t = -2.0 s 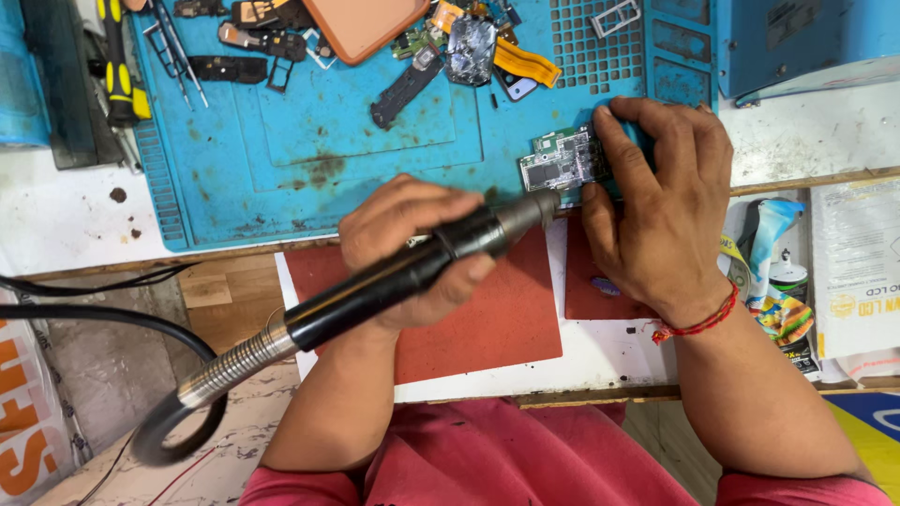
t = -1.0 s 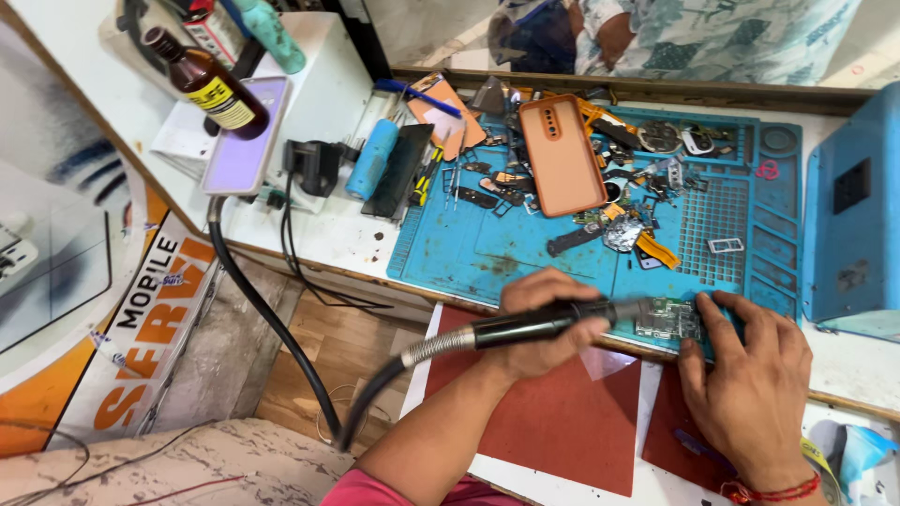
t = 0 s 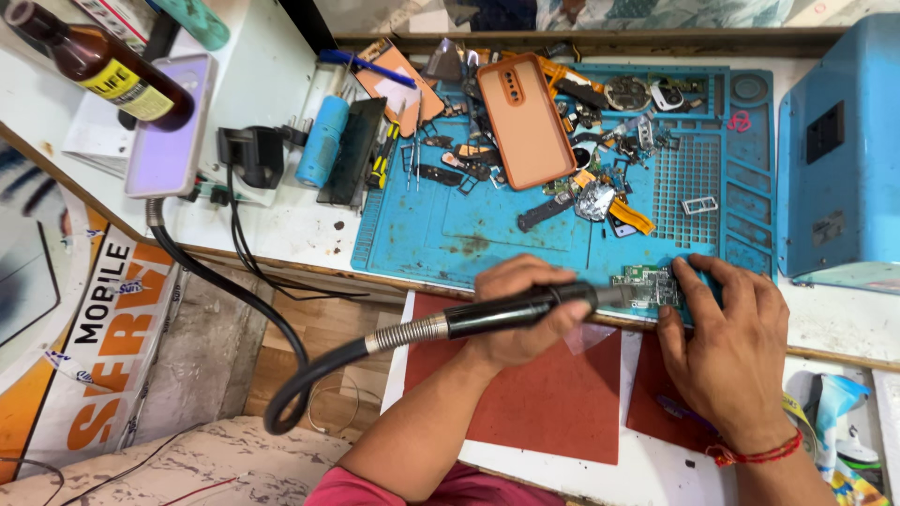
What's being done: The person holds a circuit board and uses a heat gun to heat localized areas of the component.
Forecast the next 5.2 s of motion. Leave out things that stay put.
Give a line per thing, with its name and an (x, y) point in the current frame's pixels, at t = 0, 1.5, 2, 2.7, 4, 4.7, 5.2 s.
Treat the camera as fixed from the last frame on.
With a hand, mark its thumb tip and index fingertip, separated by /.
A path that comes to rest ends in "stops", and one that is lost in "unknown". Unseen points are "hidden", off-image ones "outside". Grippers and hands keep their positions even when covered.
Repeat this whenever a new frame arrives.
black hot air gun with hose: (517, 311) (519, 284) (518, 289) (530, 299) (519, 293) (530, 290) (528, 296)
small green circuit board: (647, 288) (639, 276) stops
left hand: (585, 310)/(574, 283) (584, 289)/(567, 250) (585, 291)/(570, 257) (598, 309)/(582, 273) (584, 287)/(571, 256) (597, 299)/(579, 261) (591, 304)/(576, 270)

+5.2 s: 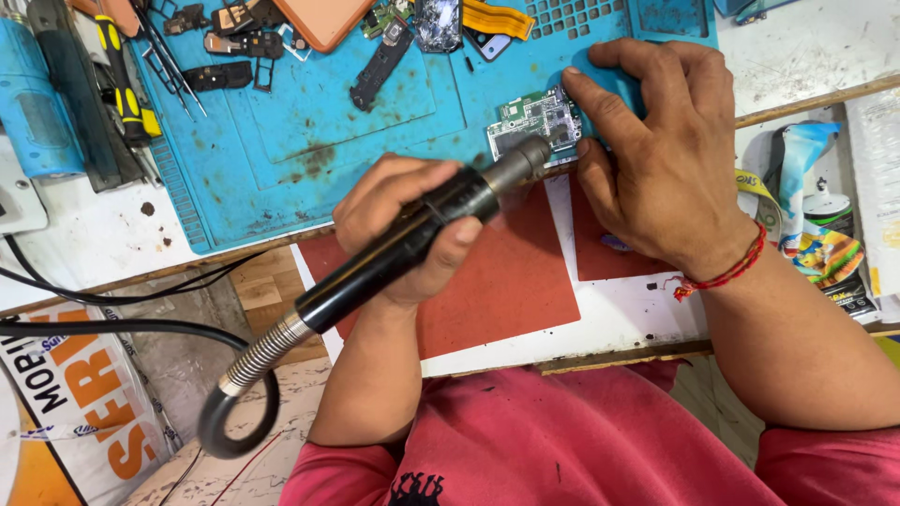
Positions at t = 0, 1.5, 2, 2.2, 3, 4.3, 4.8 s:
black hot air gun with hose: (397, 249) (380, 244) (343, 248) (319, 261) (371, 246) stops
small green circuit board: (536, 129) (538, 134) (536, 137) (527, 143) (567, 113) (564, 116) (561, 120)
left hand: (479, 222)/(448, 167) (467, 218)/(439, 165) (383, 222)/(369, 158) (347, 228)/(354, 178) (455, 216)/(429, 164) (448, 203)/(420, 161) (450, 204)/(423, 159)
right hand: (597, 145)/(579, 82) (594, 151)/(571, 83) (546, 164)/(568, 76) (493, 192)/(528, 108) (590, 138)/(595, 63) (594, 140)/(604, 67) (596, 143)/(596, 72)

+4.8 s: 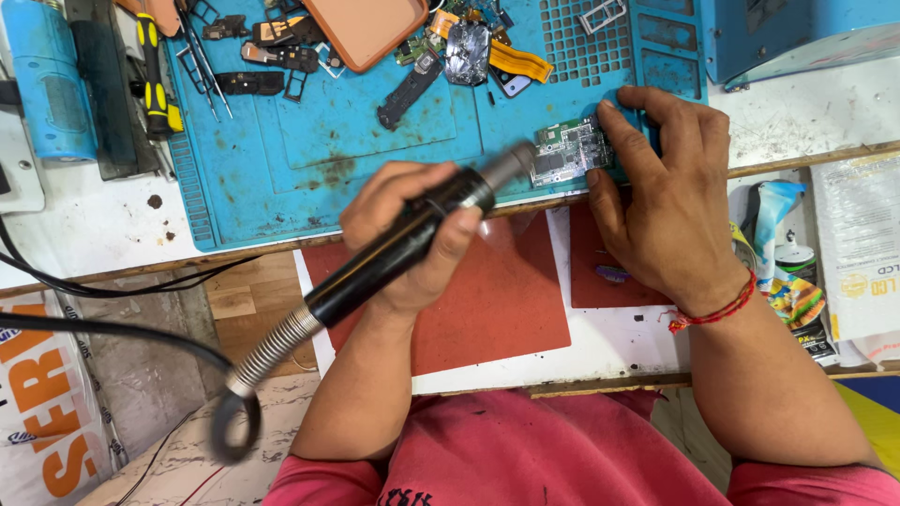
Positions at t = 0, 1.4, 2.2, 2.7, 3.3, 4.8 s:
black hot air gun with hose: (399, 246) (384, 248) (392, 249) (397, 248) (380, 246) (401, 253)
left hand: (475, 214)/(448, 173) (460, 211)/(435, 173) (464, 211)/(439, 173) (475, 222)/(450, 174) (458, 212)/(435, 171) (479, 235)/(461, 186)

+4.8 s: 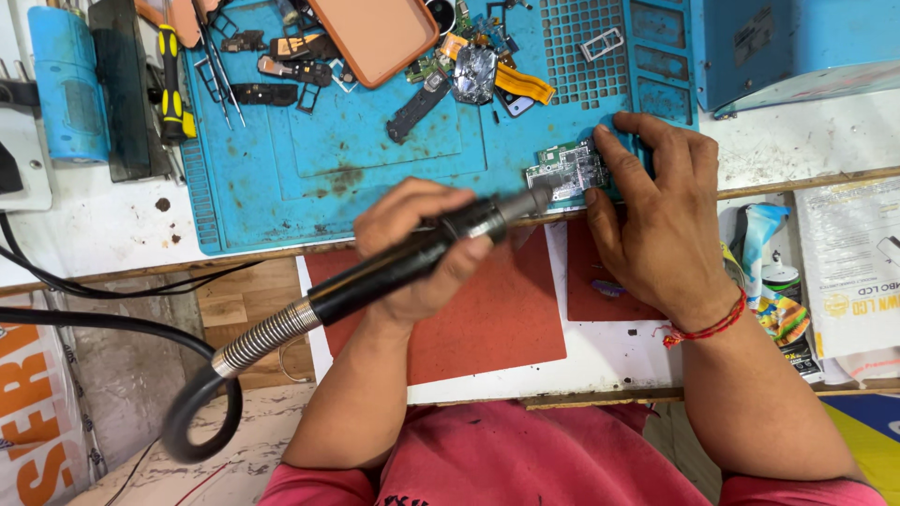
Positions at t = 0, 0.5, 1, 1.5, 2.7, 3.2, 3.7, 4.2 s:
left hand: (484, 246)/(467, 199) (492, 247)/(465, 203) (472, 227)/(443, 187) (465, 221)/(437, 178) (495, 264)/(474, 216) (489, 248)/(469, 206) (482, 242)/(459, 196) (473, 229)/(446, 196)

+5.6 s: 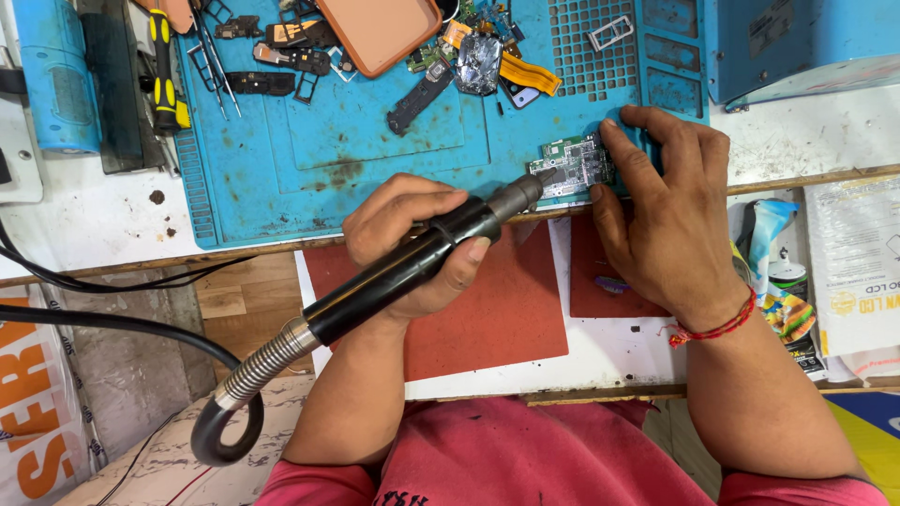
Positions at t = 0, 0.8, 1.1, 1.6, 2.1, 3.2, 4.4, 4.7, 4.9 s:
black hot air gun with hose: (402, 270) (411, 271) (398, 267) (387, 269) (387, 269) (386, 260) (407, 272) (413, 259) (418, 270)
small green circuit board: (571, 167) (570, 166) (572, 165) (571, 166) (570, 167) (576, 179) (552, 180) stops
left hand: (488, 236)/(461, 200) (495, 244)/(466, 193) (480, 245)/(462, 202) (469, 238)/(448, 204) (470, 238)/(447, 203) (457, 240)/(443, 198) (496, 260)/(469, 201) (498, 238)/(469, 185) (505, 258)/(481, 197)
right hand: (600, 191)/(607, 127) (600, 190)/(605, 123) (600, 189)/(606, 124) (601, 188)/(609, 125) (600, 187)/(607, 125) (602, 194)/(593, 147) stops

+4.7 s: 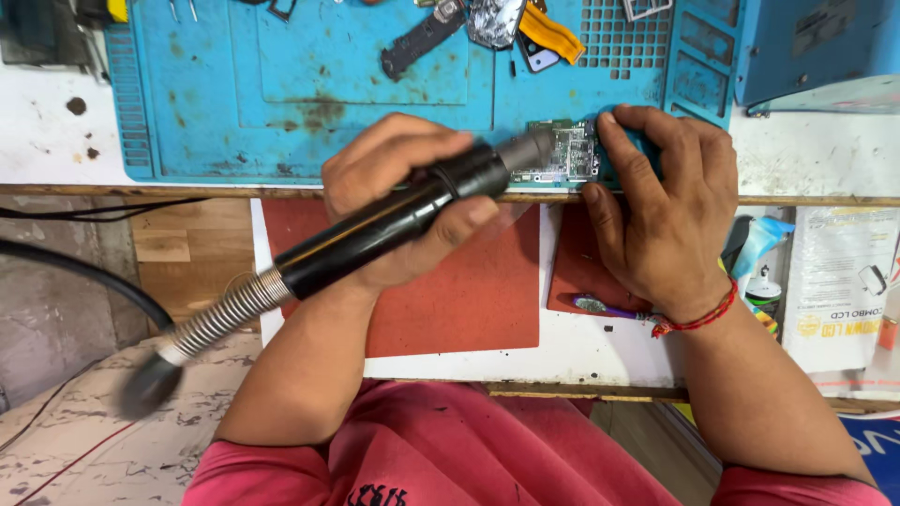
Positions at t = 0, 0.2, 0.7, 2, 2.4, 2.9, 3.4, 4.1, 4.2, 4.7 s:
black hot air gun with hose: (394, 221) (398, 234) (411, 245) (383, 224) (378, 218) (394, 240) (392, 245) (364, 216) (379, 231) (381, 229)
left hand: (496, 207)/(469, 143) (502, 232)/(480, 158) (512, 256)/(486, 178) (486, 228)/(467, 152) (484, 211)/(464, 143) (501, 246)/(481, 172) (498, 251)/(471, 175) (472, 214)/(447, 147) (489, 226)/(473, 168) (487, 222)/(471, 165)

